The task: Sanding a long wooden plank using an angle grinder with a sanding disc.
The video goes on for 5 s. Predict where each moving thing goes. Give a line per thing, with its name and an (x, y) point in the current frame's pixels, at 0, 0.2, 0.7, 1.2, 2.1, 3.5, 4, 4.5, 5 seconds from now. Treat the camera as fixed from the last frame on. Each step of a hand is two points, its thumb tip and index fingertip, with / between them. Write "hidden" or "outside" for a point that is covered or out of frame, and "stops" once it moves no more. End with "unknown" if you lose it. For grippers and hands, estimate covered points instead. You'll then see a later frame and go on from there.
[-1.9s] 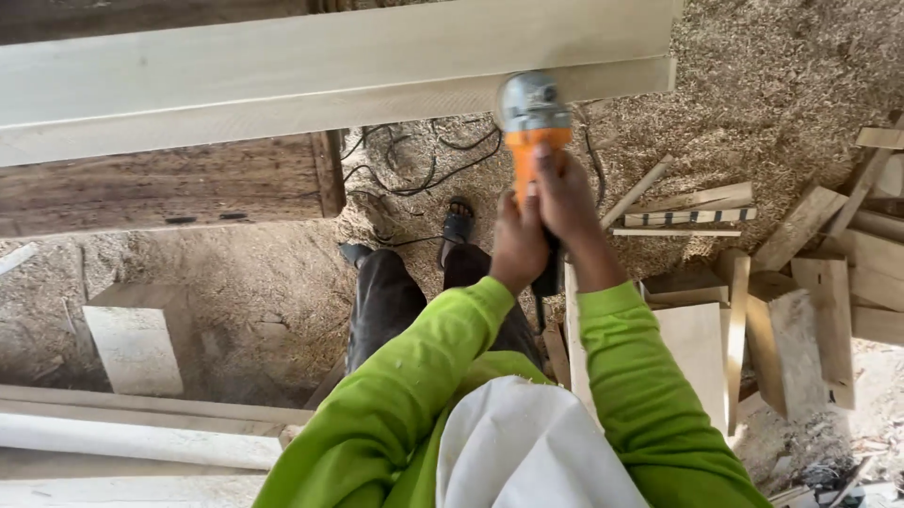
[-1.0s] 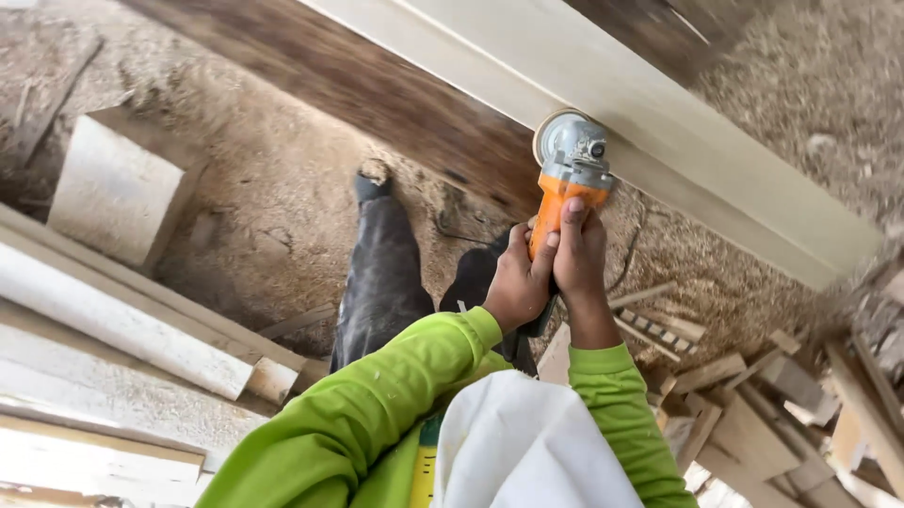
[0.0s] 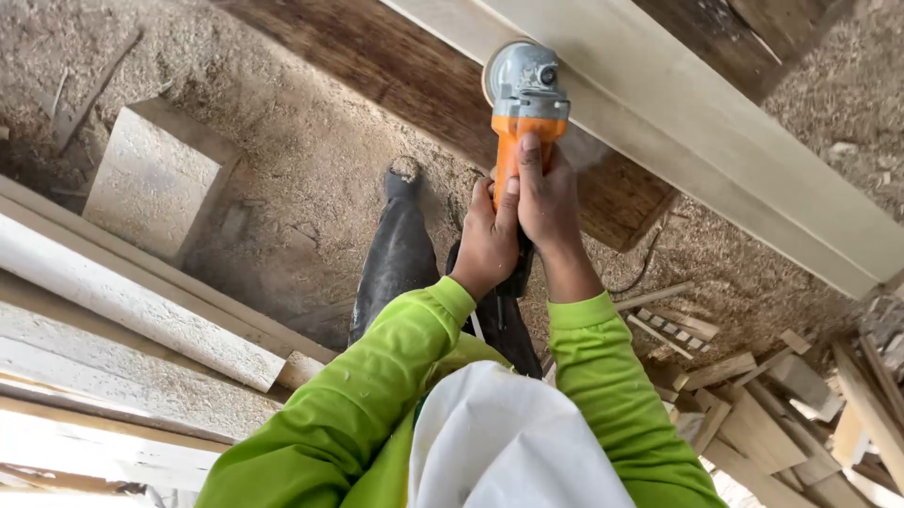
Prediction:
orange and grey angle grinder: (524, 141) (561, 164) (684, 238) (761, 289) outside (719, 265) (592, 197) (269, 10) (480, 144)
left hand: (513, 184)/(508, 182) (547, 205)/(535, 199) (672, 270)/(648, 257) (756, 313)/(711, 296) (208, 35)/(235, 30) (710, 286)/(669, 279) (576, 233)/(557, 218) (272, 76)/(314, 82) (467, 188)/(462, 179)
right hand: (530, 137)/(515, 139) (572, 163)/(551, 158) (701, 243)/(665, 244) (799, 300)/(751, 280) outside (747, 276)/(708, 258) (617, 205)/(583, 199) outside/(262, 26) (482, 140)/(474, 138)

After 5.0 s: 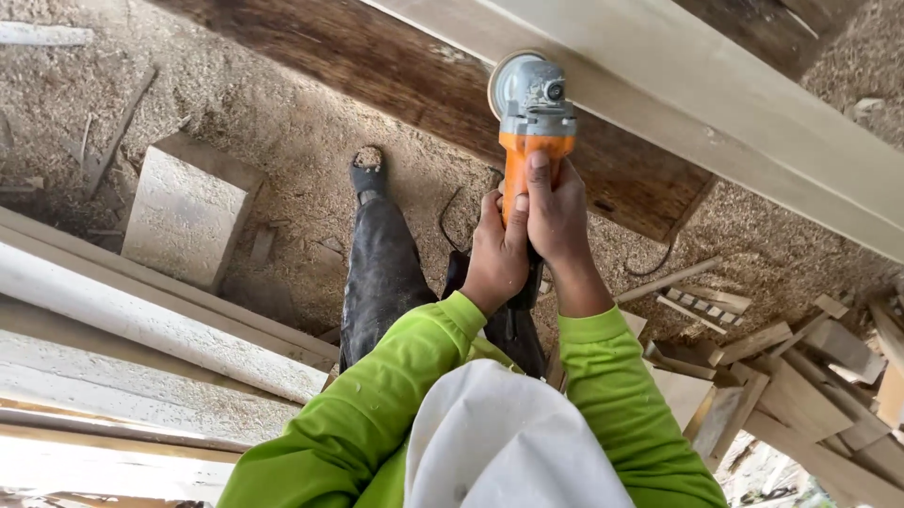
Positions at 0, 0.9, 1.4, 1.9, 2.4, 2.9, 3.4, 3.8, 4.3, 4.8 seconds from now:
orange and grey angle grinder: (533, 157) (785, 252) (460, 118) (616, 187) (794, 271) (621, 190) (501, 132) (701, 217) (807, 268) (466, 118)
left hand: (523, 200)/(513, 190) (785, 279)/(735, 267) (451, 178)/(464, 168) (599, 225)/(587, 214) (791, 298)/(752, 284) (595, 255)/(594, 223) (482, 179)/(498, 181) (683, 248)/(669, 244) (804, 295)/(752, 283) (461, 176)/(472, 175)
right hand: (540, 155)/(524, 151) (821, 263)/(763, 250) (463, 125)/(456, 114) (633, 187)/(610, 180) (813, 278)/(766, 273) (638, 195)/(613, 190) (510, 134)/(497, 139) (726, 219)/(690, 212) (837, 278)/(783, 272) (465, 122)/(457, 132)

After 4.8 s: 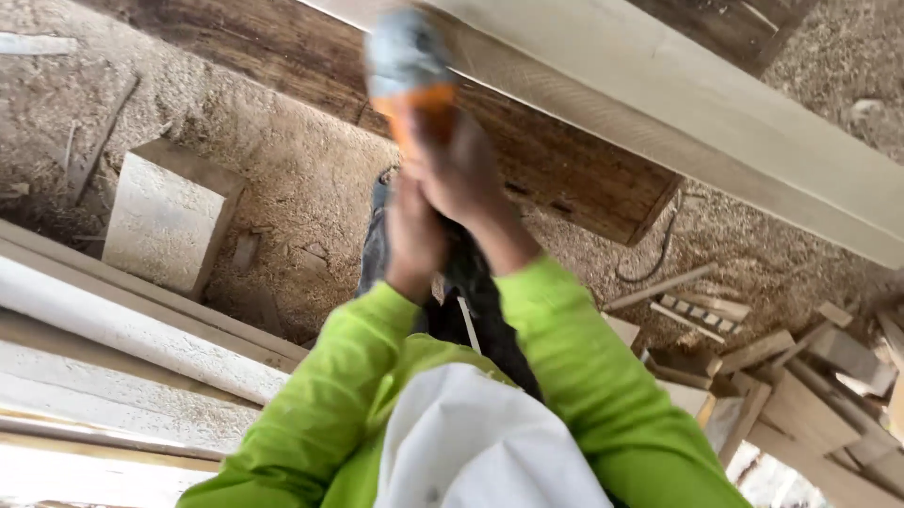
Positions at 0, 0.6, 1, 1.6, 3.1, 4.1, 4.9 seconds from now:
orange and grey angle grinder: (420, 117) (585, 176) (728, 232) (817, 268) (476, 146) (834, 281) (698, 251)
left hand: (420, 177)/(435, 177) (572, 216)/(573, 211) (712, 267)/(699, 260) (826, 303)/(773, 292) (492, 208)/(486, 193) (831, 308)/(774, 298) (669, 281)/(663, 276)
right hand: (408, 119)/(410, 131) (593, 173)/(574, 180) (750, 237)/(715, 229) (860, 275)/(799, 263) (480, 161)/(465, 165) (876, 290)/(815, 273) (734, 260)/(697, 251)

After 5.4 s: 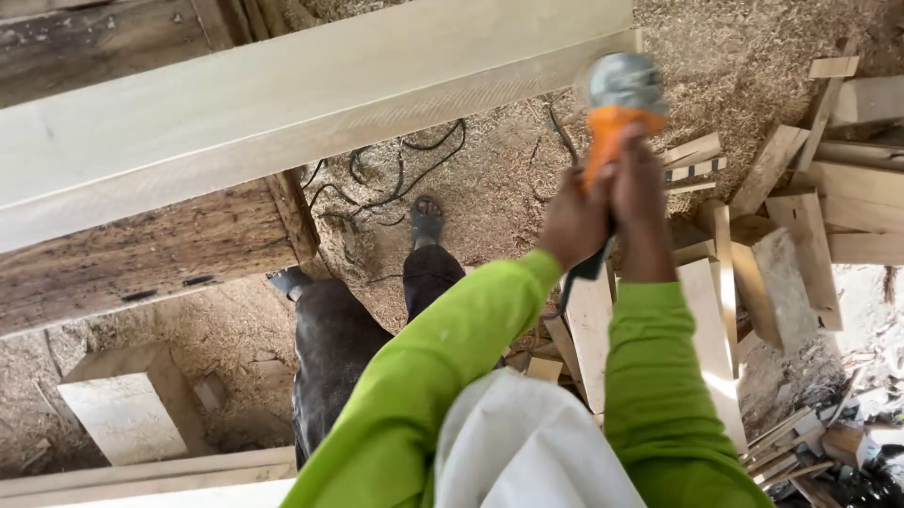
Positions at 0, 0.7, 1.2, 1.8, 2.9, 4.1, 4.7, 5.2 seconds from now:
orange and grey angle grinder: (616, 135) (176, 277) outside outside outside outside outside outside
left hand: (609, 167)/(583, 173) (174, 329)/(206, 305) outside outside outside outside outside outside
right hand: (636, 128)/(608, 156) (170, 274)/(201, 270) outside outside outside outside outside outside

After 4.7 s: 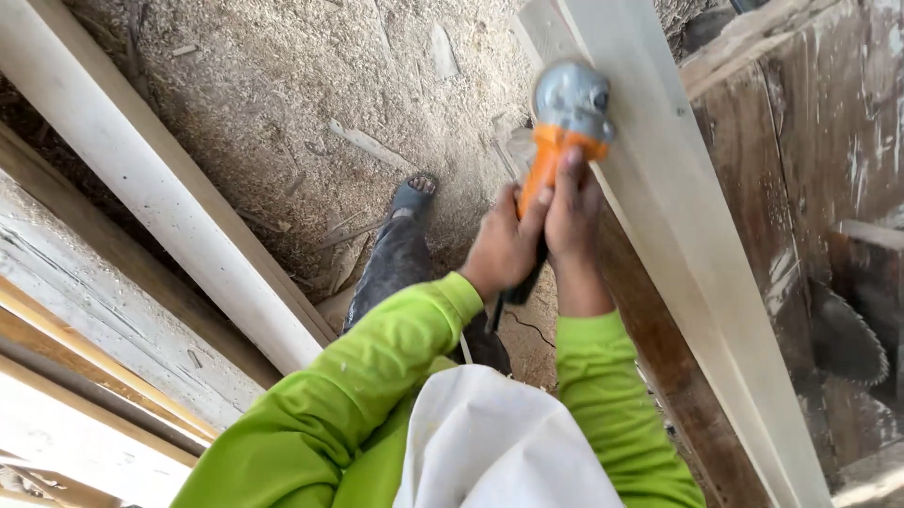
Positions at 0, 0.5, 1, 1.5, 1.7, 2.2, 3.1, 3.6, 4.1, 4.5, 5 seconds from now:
orange and grey angle grinder: (557, 158) (531, 80) (601, 230) (671, 364) (708, 410) (649, 331) (551, 142) (586, 187) (652, 315) (709, 419) (683, 396)
left hand: (546, 193)/(528, 194) (513, 132)/(504, 143) (584, 261)/(565, 250) (659, 388)/(635, 370) (703, 428)/(669, 404) (636, 360)/(612, 342) (529, 171)/(512, 170) (567, 221)/(554, 218) (637, 341)/(617, 329) (703, 438)/(669, 416) (678, 421)/(649, 394)
right hand: (578, 152)/(545, 159) (544, 87)/(522, 110) (619, 232)/(592, 227) (687, 373)/(654, 355) (724, 422)/(686, 397) (669, 341)/(639, 323) (570, 127)/(539, 133) (598, 186)/(571, 191) (669, 320)/(639, 308) (732, 432)/(699, 412) (705, 409)/(664, 385)

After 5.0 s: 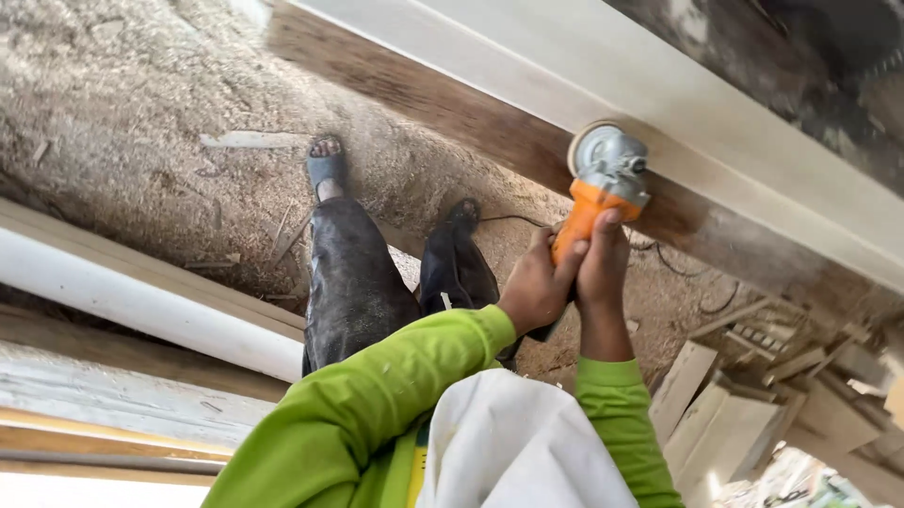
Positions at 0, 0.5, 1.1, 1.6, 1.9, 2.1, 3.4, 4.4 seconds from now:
orange and grey angle grinder: (593, 212) (260, 52) outside (312, 65) (544, 167) (621, 202) (563, 174) (726, 255)
left hand: (583, 245)/(561, 232) (257, 107)/(278, 112) (174, 92)/(176, 68) (302, 122)/(317, 119) (526, 205)/(521, 203) (606, 237)/(590, 229) (562, 214)/(550, 210) (729, 292)/(693, 279)
right hand: (620, 213)/(581, 211) (239, 39)/(273, 69) outside/(163, 11) (287, 49)/(309, 64) (550, 163)/(533, 166) (635, 206)/(612, 198) (572, 178)/(556, 174) (761, 259)/(715, 247)

